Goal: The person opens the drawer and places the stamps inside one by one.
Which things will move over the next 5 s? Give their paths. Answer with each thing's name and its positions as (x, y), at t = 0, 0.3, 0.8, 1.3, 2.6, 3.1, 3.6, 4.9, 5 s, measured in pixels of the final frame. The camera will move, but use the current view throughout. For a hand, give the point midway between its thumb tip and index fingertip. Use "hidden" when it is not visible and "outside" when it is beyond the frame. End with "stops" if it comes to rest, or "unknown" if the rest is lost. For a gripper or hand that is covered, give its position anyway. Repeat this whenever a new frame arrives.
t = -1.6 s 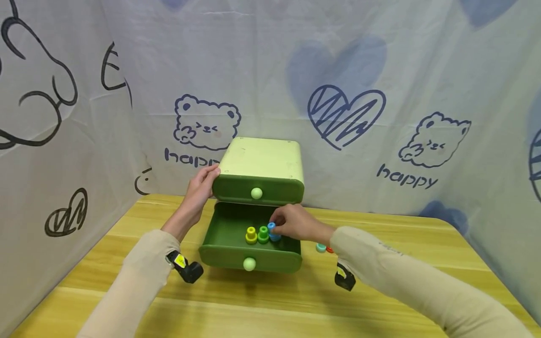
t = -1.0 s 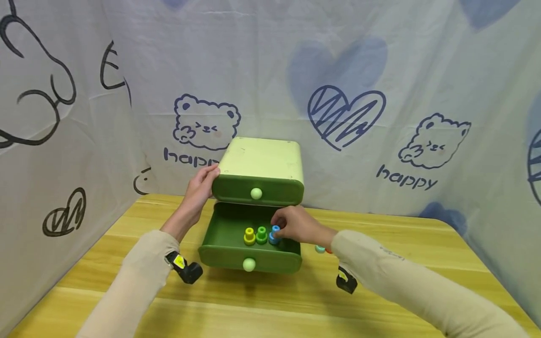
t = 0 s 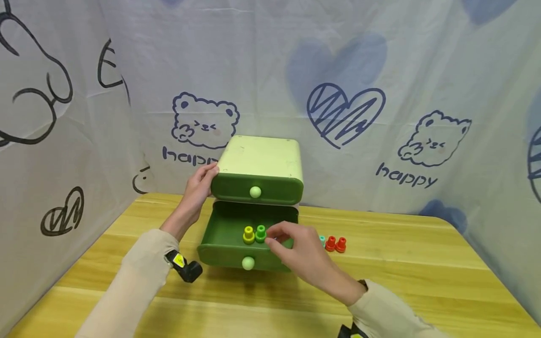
green drawer with round knob: (249, 248) (249, 248) (250, 248) (251, 245) (254, 218) (255, 214) stops
right hand: (264, 236) (258, 254) (248, 264) (248, 259) (252, 224) (253, 220) (253, 217) (257, 242) (256, 243)

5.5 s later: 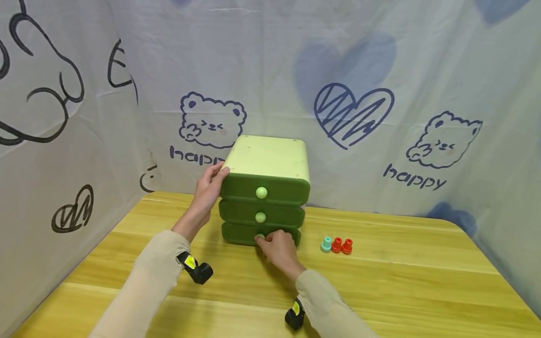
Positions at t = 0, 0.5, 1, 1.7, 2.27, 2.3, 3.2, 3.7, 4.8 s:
green drawer with round knob: (260, 234) (260, 234) (259, 237) (259, 243) (257, 248) (258, 249) (257, 260) stops
right hand: (260, 242) (259, 243) (256, 248) (254, 254) (252, 264) (252, 265) (250, 288) (252, 292) (335, 225)

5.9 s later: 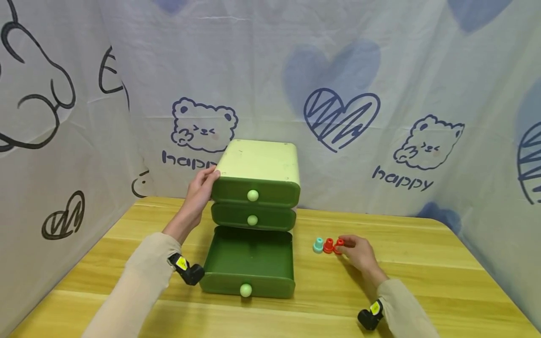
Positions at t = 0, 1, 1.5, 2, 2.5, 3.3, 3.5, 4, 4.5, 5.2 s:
red stamp: (339, 246) (338, 238) (323, 237) (313, 239) (301, 243) (276, 245) (269, 249) (262, 256) (259, 258) (258, 261)
right hand: (333, 240) (333, 231) (318, 232) (307, 235) (296, 237) (272, 241) (266, 244) (259, 250) stops

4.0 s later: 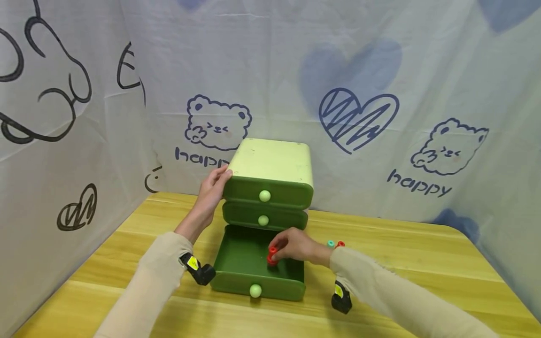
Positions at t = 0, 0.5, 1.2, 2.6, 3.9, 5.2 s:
right hand: (269, 250) (267, 253) (269, 251) (331, 233) (338, 244) (334, 237)

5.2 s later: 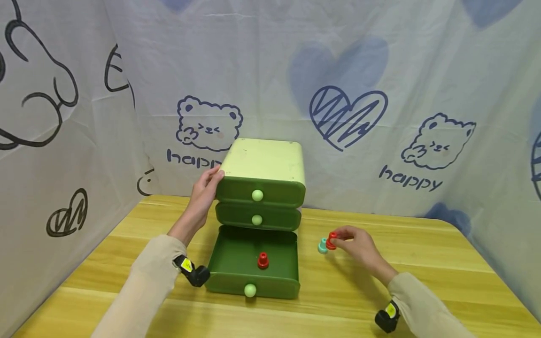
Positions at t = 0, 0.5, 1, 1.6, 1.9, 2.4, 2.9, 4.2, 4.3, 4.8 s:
red stamp: (332, 240) (323, 243) (316, 246) (303, 247) (299, 246) (287, 249) (278, 256) (271, 269) stops
right hand: (328, 234) (319, 237) (311, 239) (298, 241) (294, 241) (284, 243) (276, 249) (269, 261) (269, 261) (271, 254)

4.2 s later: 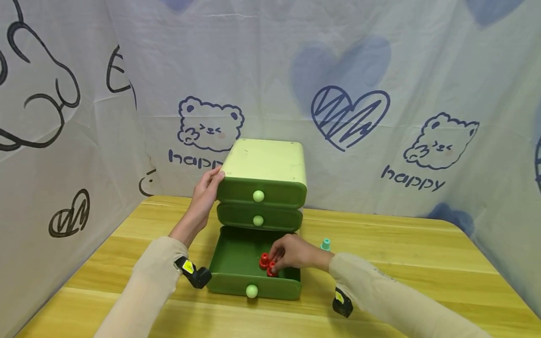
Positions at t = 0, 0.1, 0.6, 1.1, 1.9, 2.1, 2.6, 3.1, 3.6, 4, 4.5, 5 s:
right hand: (270, 261) (270, 261) (273, 255) (295, 247) (322, 236) (322, 236) (320, 238) (320, 241) (320, 241) (318, 242) (314, 242) (312, 240)

